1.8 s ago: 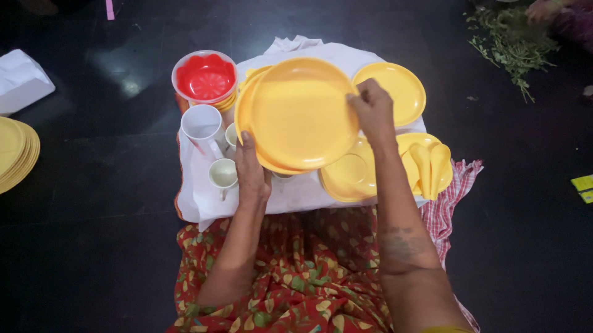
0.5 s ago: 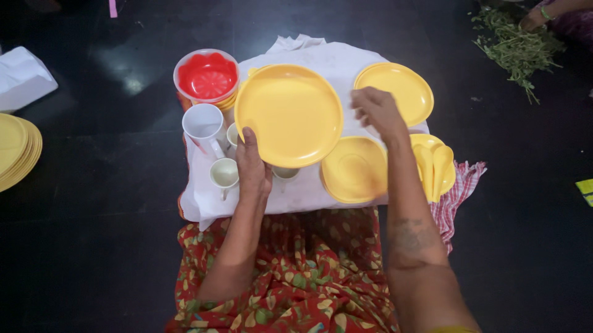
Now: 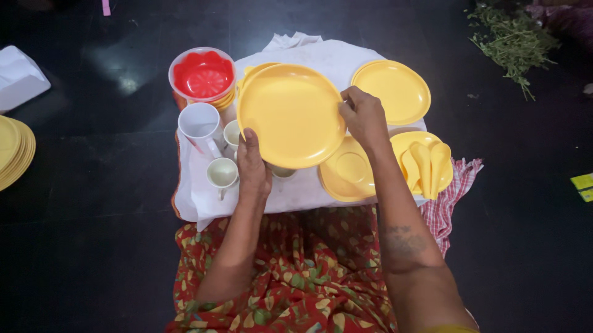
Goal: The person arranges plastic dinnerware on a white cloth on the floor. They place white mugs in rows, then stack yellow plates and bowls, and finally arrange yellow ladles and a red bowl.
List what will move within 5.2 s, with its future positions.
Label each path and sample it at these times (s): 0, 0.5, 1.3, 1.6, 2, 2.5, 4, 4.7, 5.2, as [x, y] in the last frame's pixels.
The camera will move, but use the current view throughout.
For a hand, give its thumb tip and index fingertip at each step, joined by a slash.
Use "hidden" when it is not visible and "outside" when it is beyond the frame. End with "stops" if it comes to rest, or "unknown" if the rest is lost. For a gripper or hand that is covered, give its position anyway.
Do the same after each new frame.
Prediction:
round yellow plate: [291, 117] [252, 107] [237, 106] [243, 105] [242, 106] [253, 108] [303, 113] [301, 123] [292, 127]
yellow rimmed lid with tab: hidden hidden [281, 88] [285, 87] [316, 55] [249, 101] [281, 115] [302, 128] [340, 112]
flat yellow lid with tab: hidden hidden hidden hidden hidden hidden [280, 119] [300, 132] [338, 115]
left hand: [245, 131]/[256, 117] [208, 129]/[221, 118] [191, 130]/[208, 118] [197, 127]/[211, 115] [198, 125]/[210, 114] [225, 124]/[218, 113] [252, 139]/[250, 126] [268, 140]/[259, 127] [257, 136]/[258, 126]
right hand: [340, 103]/[342, 98] [385, 123]/[385, 119] [319, 93]/[323, 91] [304, 94]/[313, 91] [344, 68]/[345, 65] [289, 78]/[289, 76] [366, 109]/[365, 87] [343, 126]/[356, 112] [387, 108]/[393, 103]

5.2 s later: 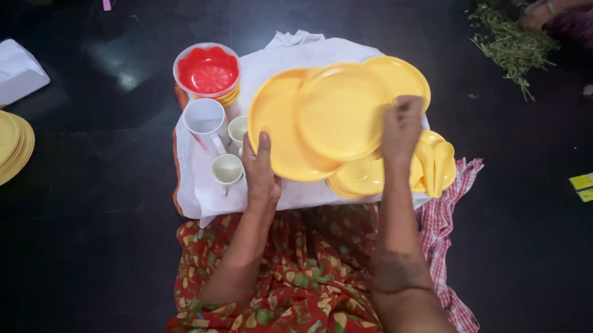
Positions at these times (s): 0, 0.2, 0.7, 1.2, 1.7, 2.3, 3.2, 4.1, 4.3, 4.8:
round yellow plate: [296, 125] [290, 118] [301, 98] [302, 109] [300, 111] [401, 72] [398, 89] [406, 88] [406, 88] hidden
round yellow plate: hidden hidden hidden hidden hidden [282, 112] [286, 115] [314, 100] [372, 70] [406, 82]
yellow rimmed lid with tab: [345, 111] [434, 84] hidden hidden hidden hidden hidden hidden hidden hidden
flat yellow lid with tab: [343, 114] [425, 88] hidden hidden hidden hidden hidden hidden [285, 119] [285, 120]
left hand: [262, 134]/[263, 123] [257, 134]/[254, 122] [261, 118]/[266, 108] [275, 126]/[263, 111] [262, 125]/[262, 112] [246, 130]/[256, 119] [248, 129]/[255, 117] [259, 129]/[255, 115] [255, 129]/[253, 115] [253, 129]/[254, 117]
right hand: [391, 107]/[398, 103] [456, 113]/[476, 90] [366, 105]/[368, 89] [345, 114]/[348, 107] [351, 111]/[358, 111] [423, 105]/[430, 93] [404, 109]/[426, 110] [361, 105]/[357, 100] [403, 98]/[406, 87] [422, 103]/[432, 94]

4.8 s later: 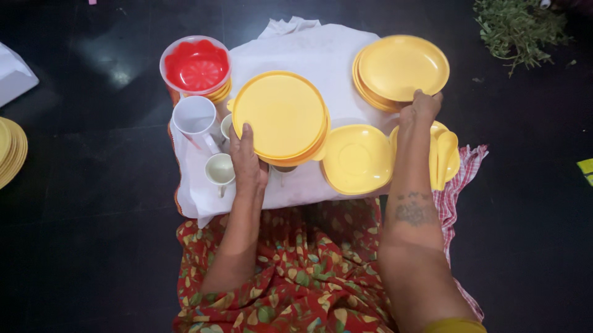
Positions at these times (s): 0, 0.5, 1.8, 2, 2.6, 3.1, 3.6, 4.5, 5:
yellow rimmed lid with tab: hidden hidden hidden hidden [262, 108] [261, 110] [280, 110] [313, 76] [315, 79]
flat yellow lid with tab: [278, 115] [278, 113] [298, 115] [305, 117] [339, 62] [317, 81] [317, 73] hidden hidden
left hand: [245, 125]/[247, 112] [245, 125]/[246, 112] [252, 128]/[248, 106] [255, 126]/[251, 105] [243, 134]/[209, 106] [242, 134]/[208, 108] [261, 129]/[226, 102] [258, 130]/[250, 110] [291, 142]/[287, 123]
right hand: [420, 89]/[430, 79] [405, 86]/[428, 75] [346, 115]/[341, 101] [355, 112]/[347, 107] [360, 83]/[379, 59] [338, 98]/[351, 83] [316, 95]/[317, 97] [337, 91]/[346, 87] [365, 123]/[369, 111]

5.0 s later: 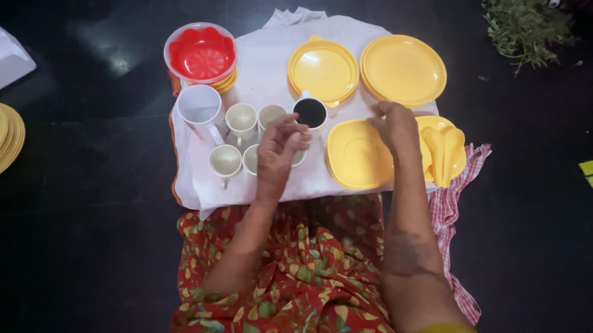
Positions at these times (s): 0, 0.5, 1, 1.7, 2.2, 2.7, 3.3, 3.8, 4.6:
square yellow saucer: [360, 154] [364, 154] [387, 110] [325, 69] stops
red scalloped bowl with clear rim: [200, 54] [200, 54] [200, 54] [200, 54] [199, 52] [244, 28] [267, 67] [263, 74] [259, 73]
left hand: [298, 136]/[294, 117] [336, 177]/[332, 155] [337, 177]/[327, 152] [333, 177]/[327, 153] [336, 184]/[333, 158] [335, 183]/[330, 156] [334, 182]/[331, 157] [333, 180]/[330, 153] [336, 180]/[326, 150]
right hand: [371, 119]/[376, 107] [386, 123]/[387, 118] [430, 87]/[431, 81] [360, 53]/[357, 48] [239, 46]/[250, 53] [286, 38]/[286, 42] [303, 68]/[304, 68] [300, 78]/[297, 65] [367, 98]/[370, 90]

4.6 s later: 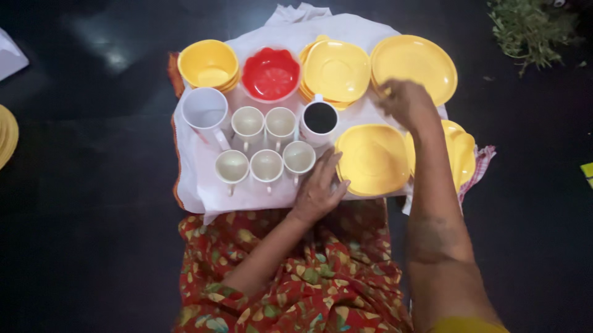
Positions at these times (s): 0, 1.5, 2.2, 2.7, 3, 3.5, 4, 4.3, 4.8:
square yellow saucer: [372, 159] [339, 69] [336, 69] [333, 70] [333, 71] [333, 71] [333, 71] hidden hidden
square yellow saucer: hidden [367, 161] [367, 161] [367, 161] [367, 161] [376, 150] [360, 64] [337, 67] [337, 69]
right hand: [379, 100]/[382, 92] [370, 58]/[372, 44] [367, 84]/[372, 74] [359, 77]/[367, 72] [377, 104]/[382, 91] [394, 120]/[389, 110] [388, 34]/[382, 25] [365, 44]/[354, 31] [358, 60]/[355, 39]

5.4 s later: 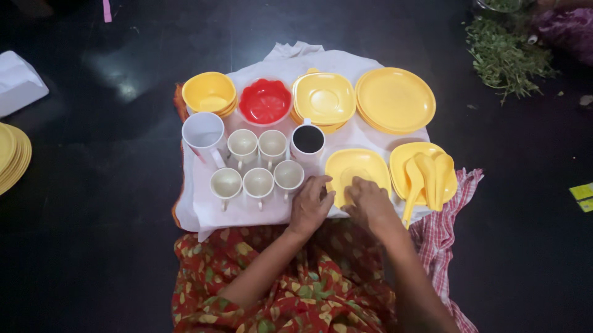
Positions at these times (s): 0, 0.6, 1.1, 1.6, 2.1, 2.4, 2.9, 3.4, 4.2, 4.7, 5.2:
square yellow saucer: [358, 178] [359, 180] [362, 189] [362, 182] [403, 155] [390, 129] [348, 91] [324, 92] stops
left hand: [333, 193]/[329, 178] [331, 189]/[322, 170] [333, 191]/[333, 171] [334, 184]/[330, 161] [350, 177]/[352, 166] [348, 179]/[351, 172] [344, 177]/[348, 170] [345, 174]/[348, 168] stops
right hand: [346, 211]/[348, 190] [350, 215]/[343, 196] [356, 222]/[352, 206] [382, 194]/[403, 168] [429, 168]/[440, 144] [415, 146]/[421, 128] [369, 106]/[383, 89] [344, 105]/[357, 95] [347, 128]/[356, 117] [362, 156]/[365, 149] [435, 163]/[436, 153]

